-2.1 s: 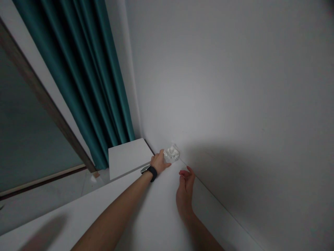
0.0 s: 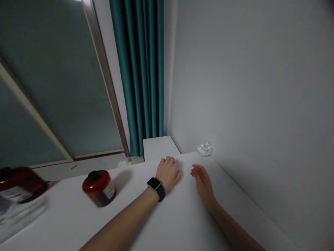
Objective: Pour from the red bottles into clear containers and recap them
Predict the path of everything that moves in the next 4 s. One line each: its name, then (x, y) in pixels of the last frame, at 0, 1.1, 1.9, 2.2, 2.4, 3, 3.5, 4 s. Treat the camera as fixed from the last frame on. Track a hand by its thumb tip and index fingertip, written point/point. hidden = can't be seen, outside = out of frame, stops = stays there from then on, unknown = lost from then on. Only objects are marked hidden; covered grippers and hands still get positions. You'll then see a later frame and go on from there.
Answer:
red bottle with white label: (99, 188) (101, 191) (111, 188) (105, 195) (98, 200) (107, 171) stops
left hand: (179, 171)/(179, 168) (87, 190)/(90, 180) (68, 233)/(82, 217) (68, 232)/(78, 207) (69, 231)/(73, 206) (70, 232)/(79, 209) (71, 235)/(83, 218) (59, 236)/(68, 232)
right hand: (194, 170)/(193, 167) (128, 183)/(129, 178) (102, 201)/(113, 172) (97, 211)/(109, 176) (97, 204)/(105, 177) (104, 170)/(111, 156) (112, 168)/(122, 152) (86, 208)/(85, 192)

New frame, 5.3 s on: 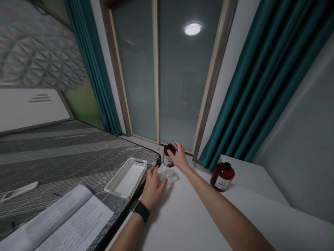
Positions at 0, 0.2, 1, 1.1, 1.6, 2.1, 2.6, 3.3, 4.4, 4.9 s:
red bottle with white label: (169, 155) (169, 156) (184, 169) (186, 174) (213, 203) outside outside outside outside outside
clear container: (168, 174) (167, 175) (165, 175) (166, 177) (184, 188) (208, 206) (224, 226) stops
small black bottle cap: (170, 145) (170, 145) (185, 157) (188, 161) (217, 189) (269, 243) outside outside outside outside
clear container stopper: (164, 168) (164, 169) (165, 169) (166, 171) (182, 180) (205, 195) (220, 212) stops
left hand: (164, 178)/(160, 166) (164, 179)/(160, 167) (166, 179)/(161, 168) (168, 180)/(162, 168) (180, 191)/(175, 175) (202, 208)/(199, 187) (209, 209)/(213, 200) outside outside outside
right hand: (169, 151)/(173, 143) (167, 151)/(171, 143) (181, 165)/(185, 152) (184, 169)/(188, 154) (209, 198)/(214, 172) outside/(251, 203) outside/(258, 220) outside/(242, 246) outside outside/(260, 250)

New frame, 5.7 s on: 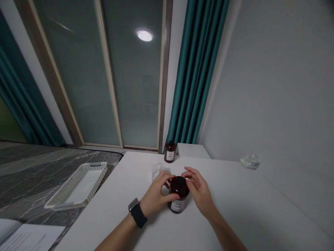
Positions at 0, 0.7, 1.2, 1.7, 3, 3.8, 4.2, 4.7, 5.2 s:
small black bottle cap: (180, 181) (181, 180) (182, 180) (181, 180) (182, 179) (181, 179) (183, 176) (183, 179) (195, 173)
right hand: (187, 178)/(185, 169) (189, 180)/(188, 168) (189, 182)/(187, 168) (189, 182)/(187, 169) (188, 182)/(187, 169) (184, 185)/(183, 172) (184, 180)/(183, 173) (183, 182)/(184, 178) (196, 174)/(197, 173)

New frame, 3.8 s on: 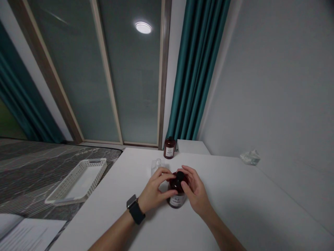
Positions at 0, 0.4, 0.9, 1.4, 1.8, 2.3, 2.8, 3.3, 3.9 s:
small black bottle cap: (180, 175) (182, 172) (182, 175) (194, 170) (193, 170) (194, 172) (194, 172) hidden hidden
left hand: (177, 192)/(177, 179) (178, 192)/(176, 179) (178, 192)/(177, 179) (176, 190)/(176, 178) (176, 189)/(176, 178) (176, 190)/(177, 178) (176, 189)/(176, 179) (171, 182)/(175, 177) (157, 169)/(154, 157)
right hand: (182, 181)/(182, 168) (182, 176)/(181, 169) (182, 178)/(183, 174) (195, 170)/(196, 169) (193, 172)/(192, 168) (194, 174)/(195, 175) (195, 172)/(195, 171) (189, 176)/(188, 169) (184, 180)/(186, 166)

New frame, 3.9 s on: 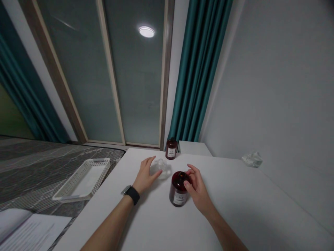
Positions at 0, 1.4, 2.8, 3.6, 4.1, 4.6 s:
red bottle with white label: (180, 189) (180, 168) (179, 161) stops
clear container: (161, 169) (160, 167) (173, 177) (174, 182) (172, 180) (176, 181)
clear container stopper: (161, 163) (160, 160) (179, 175) (178, 180) (178, 177) (180, 178)
left hand: (159, 169)/(156, 157) (160, 170)/(156, 158) (173, 183)/(170, 169) (174, 192)/(172, 171) (175, 189)/(170, 169) (176, 190)/(171, 172)
right hand: (185, 180)/(188, 166) (179, 164)/(184, 151) (178, 179)/(181, 167) (178, 183)/(177, 169) (179, 180)/(185, 163) (179, 181)/(185, 163)

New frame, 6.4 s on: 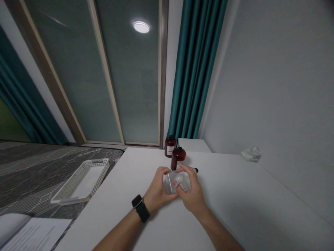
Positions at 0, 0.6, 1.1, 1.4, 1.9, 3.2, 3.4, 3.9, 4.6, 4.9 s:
clear container stopper: (179, 179) (180, 179) (190, 170) (194, 166) (193, 165) (204, 159) (206, 165) (205, 170) stops
left hand: (177, 191)/(172, 173) (176, 191)/(172, 173) (177, 192)/(174, 174) (177, 192)/(174, 174) (177, 191)/(173, 172) (175, 190)/(173, 172) (177, 193)/(175, 174) (178, 194)/(177, 174) stops
right hand: (177, 181)/(180, 165) (178, 180)/(181, 165) (188, 171)/(191, 162) (194, 166)/(195, 159) (195, 164)/(194, 159) (208, 161)/(210, 161) (206, 164)/(211, 161) (204, 173)/(202, 164) (207, 175)/(202, 167) (204, 173)/(201, 165)

